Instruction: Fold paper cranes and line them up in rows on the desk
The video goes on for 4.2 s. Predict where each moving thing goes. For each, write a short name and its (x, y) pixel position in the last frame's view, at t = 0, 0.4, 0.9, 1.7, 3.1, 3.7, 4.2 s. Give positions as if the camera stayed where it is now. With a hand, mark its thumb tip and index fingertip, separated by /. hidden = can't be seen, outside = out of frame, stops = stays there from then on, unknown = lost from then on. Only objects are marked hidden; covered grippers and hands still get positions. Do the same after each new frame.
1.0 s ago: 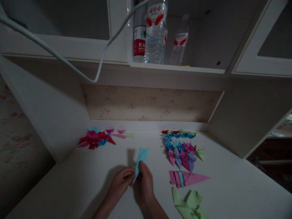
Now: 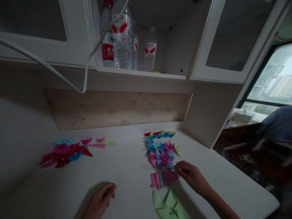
light blue folded paper triangle: (171, 168) (174, 177) stops
left hand: (115, 186)/(115, 194) (117, 186)/(116, 195) (117, 186)/(117, 193) (116, 186)/(117, 192) (94, 171)/(97, 174) (73, 160)/(75, 157) (77, 163)/(78, 161)
right hand: (177, 169)/(174, 172) (184, 180)/(176, 177) (184, 181)/(176, 177) (183, 181)/(174, 177) (103, 183)/(101, 187) (102, 183)/(99, 190) (102, 182)/(100, 189)

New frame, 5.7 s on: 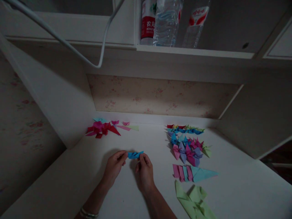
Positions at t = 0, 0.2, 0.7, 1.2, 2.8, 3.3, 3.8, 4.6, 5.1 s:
blue paper crane: (135, 155) (135, 156) (139, 155) (168, 133) hidden (172, 130) (172, 130) hidden hidden
left hand: (128, 153)/(128, 155) (128, 154)/(128, 155) (133, 155)/(132, 155) (163, 133)/(163, 133) unknown
right hand: (142, 153)/(138, 157) (142, 154)/(138, 157) (146, 155)/(143, 154) (230, 167)/(227, 167) (225, 168)/(222, 168) (226, 169)/(222, 168) unknown

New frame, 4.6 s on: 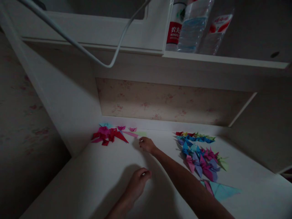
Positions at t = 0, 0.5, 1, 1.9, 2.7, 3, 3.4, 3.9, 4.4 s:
light green folded paper triangle: (141, 134) hidden hidden (193, 184) (189, 181) (209, 173) (228, 191) (226, 191) (225, 193)
left hand: (150, 172)/(149, 178) (150, 171)/(151, 176) (150, 172)/(150, 177) (187, 186)/(185, 195) (183, 186)/(177, 187) (180, 182)/(177, 183) stops

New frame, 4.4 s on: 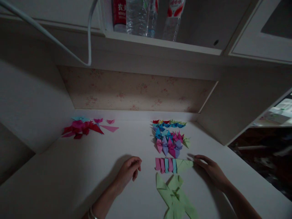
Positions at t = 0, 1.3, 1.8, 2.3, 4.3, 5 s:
small pink paper crane: (110, 122) (110, 122) (110, 122) (110, 122) hidden (120, 153)
left hand: (141, 162)/(141, 163) (120, 154)/(124, 155) stops
right hand: (196, 159)/(195, 158) (120, 154)/(117, 160) (120, 154)/(117, 160) (121, 154)/(117, 160) (116, 154)/(113, 162) (126, 150)/(123, 152)

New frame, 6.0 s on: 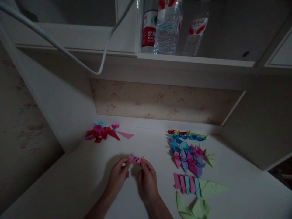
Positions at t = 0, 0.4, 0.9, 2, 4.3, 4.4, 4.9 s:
small pink paper crane: (136, 160) (137, 159) (136, 160) (137, 160) (136, 160) (138, 161) (179, 173)
right hand: (143, 160)/(140, 161) (143, 160)/(141, 161) (143, 161)/(140, 161) (143, 161)/(140, 163) (143, 161)/(141, 168) (145, 161)/(143, 168) (181, 172)/(180, 178)

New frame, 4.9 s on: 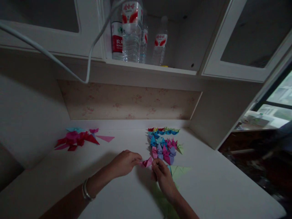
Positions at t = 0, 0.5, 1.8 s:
small pink paper crane: (146, 162) (158, 132) hidden
left hand: (141, 161)/(144, 163) (154, 134)/(155, 133) (162, 133)/(161, 130)
right hand: (153, 162)/(153, 168) (199, 159)/(198, 162) (198, 158)/(199, 162)

